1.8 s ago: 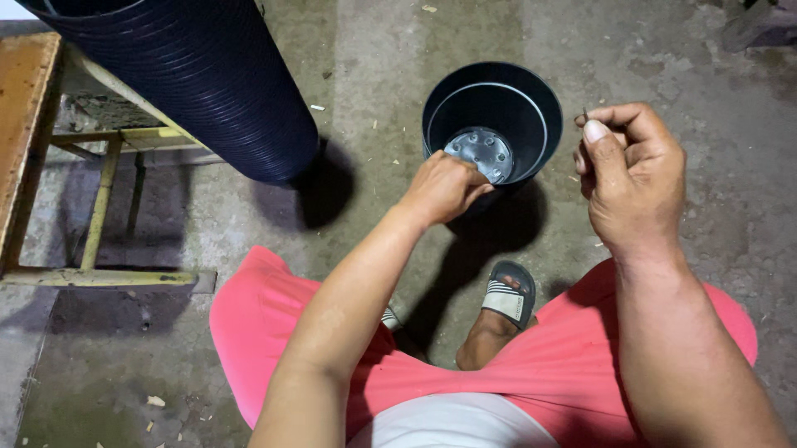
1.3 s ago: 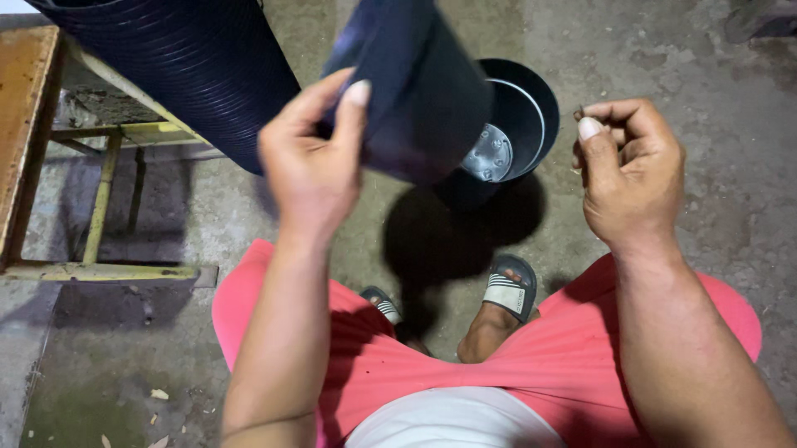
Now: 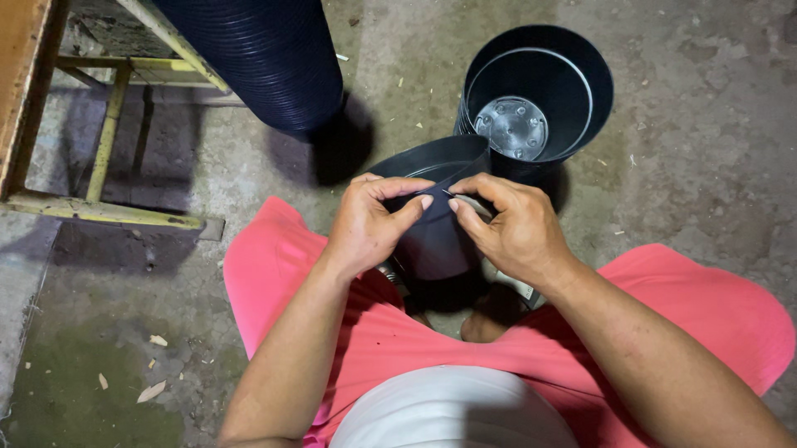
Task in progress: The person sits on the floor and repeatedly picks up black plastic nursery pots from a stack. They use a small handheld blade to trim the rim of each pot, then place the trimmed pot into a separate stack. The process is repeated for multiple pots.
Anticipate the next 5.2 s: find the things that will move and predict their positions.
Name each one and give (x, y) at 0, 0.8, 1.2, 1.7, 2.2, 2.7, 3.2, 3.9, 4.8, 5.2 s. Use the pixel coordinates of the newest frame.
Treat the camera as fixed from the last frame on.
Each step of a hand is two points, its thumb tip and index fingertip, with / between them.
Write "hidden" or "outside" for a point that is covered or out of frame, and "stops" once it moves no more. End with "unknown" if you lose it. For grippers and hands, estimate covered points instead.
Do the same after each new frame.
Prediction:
small trimming blade: (466, 203) (457, 212) (487, 213) (537, 150) (589, 121) (503, 153) (440, 220) (438, 222) (513, 173) (541, 139)
black plastic nursery pot: (430, 199) (407, 198) (414, 178) (418, 126) (461, 161) (386, 191) (397, 195) (391, 197) (350, 162) (426, 174)
left hand: (427, 203)/(432, 185) (432, 220)/(435, 204) (429, 214)/(432, 199) (455, 237)/(470, 207) (417, 271)/(432, 257) (401, 221)/(402, 209) (406, 217)/(408, 204) (408, 221)/(410, 209) (400, 220)/(401, 199) (433, 284)/(440, 251)
right hand: (456, 205)/(456, 190) (442, 214)/(451, 202) (493, 215)/(485, 209) (502, 152)/(516, 161) (552, 117)/(567, 139) (499, 156)/(494, 155) (431, 224)/(426, 206) (428, 227)/(429, 213) (481, 178)/(487, 188) (502, 145)/(517, 155)

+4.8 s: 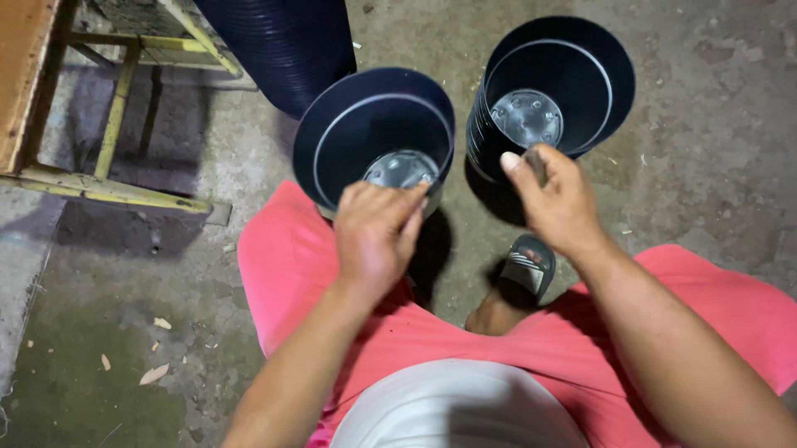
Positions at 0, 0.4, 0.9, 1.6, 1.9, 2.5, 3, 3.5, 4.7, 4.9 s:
small trimming blade: (536, 165) (564, 132) (526, 155) (537, 148) (533, 146) (454, 215) (452, 216) (453, 224) (532, 188) (576, 137)
black plastic nursery pot: (375, 147) (448, 163) (420, 148) (434, 143) (429, 144) (415, 200) (411, 199) (401, 194) hidden hidden
left hand: (422, 208)/(425, 187) (453, 273)/(461, 240) (451, 237)/(457, 217) (434, 237)/(440, 222) (431, 236)/(438, 222) (420, 207)/(421, 195) (422, 209)/(423, 199) (434, 230)/(439, 212) outside (468, 73)/(473, 45)
right hand: (503, 169)/(507, 180) (524, 137)/(537, 148) (494, 162)/(506, 165) (509, 154)/(521, 162) (505, 146)/(515, 159) (443, 219)/(441, 201) (442, 221)/(438, 204) (443, 227)/(452, 211) (521, 191)/(516, 177) (568, 143)/(565, 130)

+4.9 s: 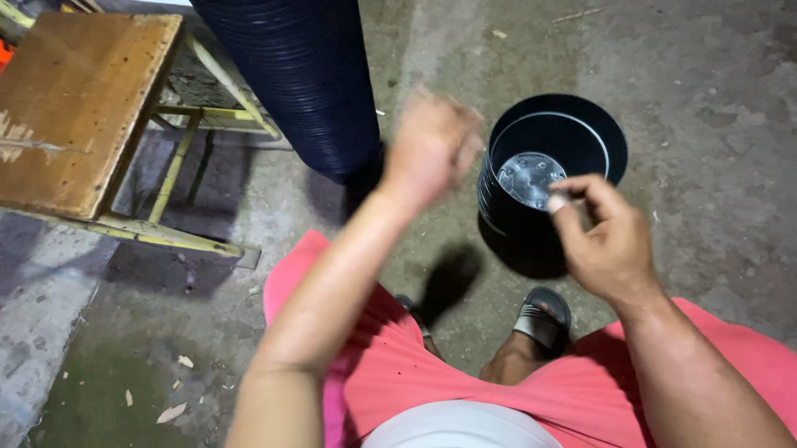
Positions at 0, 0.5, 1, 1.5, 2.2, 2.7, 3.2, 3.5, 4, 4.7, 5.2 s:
small trimming blade: (563, 198) (633, 157) (639, 156) (552, 205) (483, 245) (479, 245) (471, 249) (474, 245) (548, 204) (617, 178) (598, 176)
black plastic nursery pot: (554, 162) (550, 158) (560, 136) (429, 170) (448, 236) (446, 238) (427, 223) (430, 215) (412, 180) (489, 194) (473, 202)
left hand: (468, 144)/(471, 122) (539, 219)/(533, 214) (553, 185)/(550, 178) (428, 180)/(427, 164) (450, 241)/(454, 225) (450, 243)/(453, 226) (454, 251)/(458, 239) (450, 252)/(457, 236) (441, 233)/(447, 214) (446, 288)/(457, 272) (438, 285)/(443, 272)
right hand: (555, 204)/(553, 192) (636, 170)/(635, 162) (643, 170)/(645, 160) (541, 210)/(540, 196) (472, 246)/(474, 231) (469, 248)/(470, 234) (461, 253)/(474, 240) (466, 252)/(471, 239) (543, 204)/(537, 214) (577, 174)/(594, 196) (574, 172)/(571, 192)

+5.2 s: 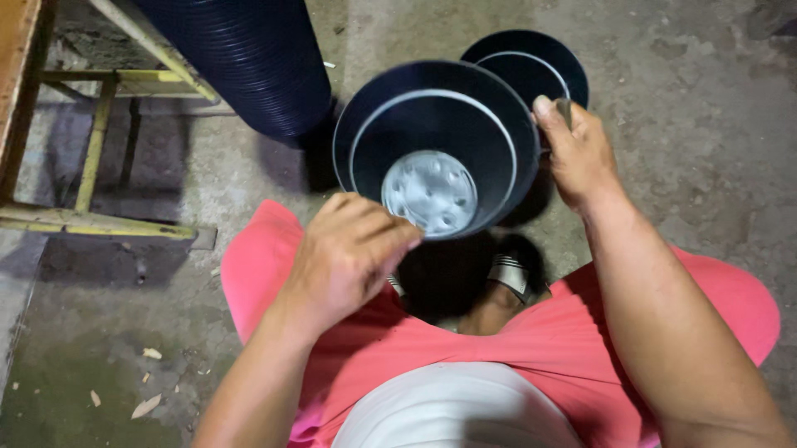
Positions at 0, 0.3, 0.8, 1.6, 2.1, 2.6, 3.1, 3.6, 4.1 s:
small trimming blade: (563, 112) (456, 183) (426, 218) (423, 220) (429, 215) (493, 172) (529, 135) (514, 143) (516, 141)
black plastic nursery pot: (436, 151) (397, 213) (408, 227) (385, 208) (379, 203) (362, 173) (413, 151) stops
left hand: (407, 244)/(411, 229) (385, 199)/(388, 187) (394, 214)/(397, 198) (398, 219)/(400, 205) (406, 226)/(410, 208) (418, 226)/(423, 198) (420, 248)/(430, 223) (421, 242)/(424, 228) (418, 246)/(423, 232)
right hand: (539, 110)/(536, 132) (453, 187)/(454, 179) (416, 225)/(412, 208) (414, 226)/(414, 211) (422, 225)/(424, 211) (469, 169)/(476, 182) (489, 135)/(503, 152) (486, 154)/(495, 158) (488, 147)/(499, 158)

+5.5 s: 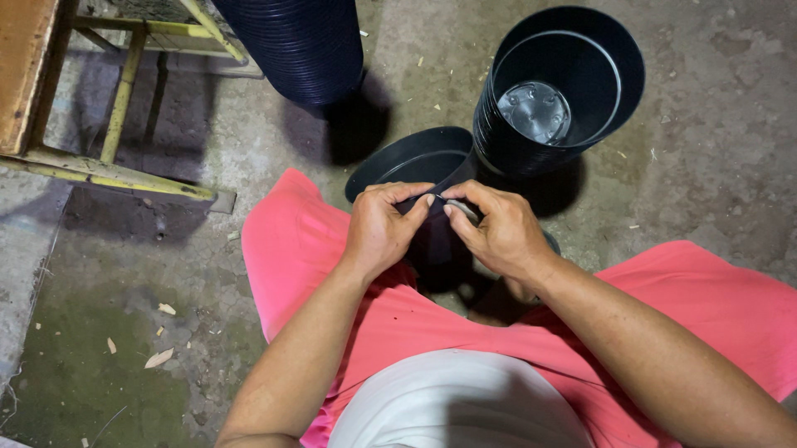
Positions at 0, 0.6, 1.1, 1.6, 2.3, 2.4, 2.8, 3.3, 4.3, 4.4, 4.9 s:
small trimming blade: (461, 208) (461, 207) (460, 207) (467, 196) (609, 138) (584, 157) (613, 113) (695, 59) (590, 127) (548, 151) (566, 136)
black plastic nursery pot: (420, 187) (417, 184) (408, 175) (408, 172) hidden outside outside outside hidden hidden hidden
black plastic nursery pot: (562, 87) (562, 87) (562, 87) (562, 87) (562, 87) (562, 87) (562, 87) (567, 68) (453, 105) (448, 123) (461, 111)
left hand: (430, 199)/(430, 187) (429, 201)/(430, 189) (438, 210)/(444, 192) (446, 204)/(448, 180) outside unknown
right hand: (449, 211)/(447, 195) (448, 210)/(447, 198) (451, 213)/(459, 198) (451, 197)/(462, 188) (598, 149)/(592, 135) (567, 163)/(567, 150) (596, 119)/(598, 103) (700, 69)/(698, 63) (579, 129)/(577, 119) (534, 150)/(533, 135) (549, 139)/(550, 129)

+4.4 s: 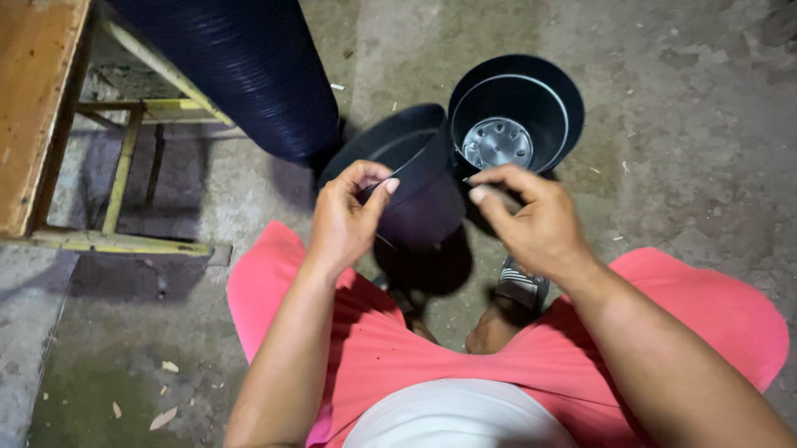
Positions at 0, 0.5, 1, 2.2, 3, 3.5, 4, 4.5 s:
small trimming blade: (491, 192) (508, 175) (531, 157) (446, 217) (445, 219) (444, 224) (477, 192) (569, 125)
black plastic nursery pot: (401, 174) (407, 166) (399, 136) (401, 197) (400, 203) (391, 217) (380, 160) (446, 151)
left hand: (392, 187)/(389, 183) (422, 236)/(424, 222) (424, 236)/(426, 219) (408, 217)/(407, 204) (412, 222)/(411, 208) (417, 229)/(414, 217) (429, 226)/(433, 208) (407, 251)/(411, 239)
right hand: (478, 192)/(475, 178) (493, 179)/(494, 170) (522, 161)/(525, 152) (433, 219)/(435, 208) (431, 223)/(435, 211) (432, 229)/(437, 222) (456, 191)/(469, 200) (536, 124)/(555, 142)

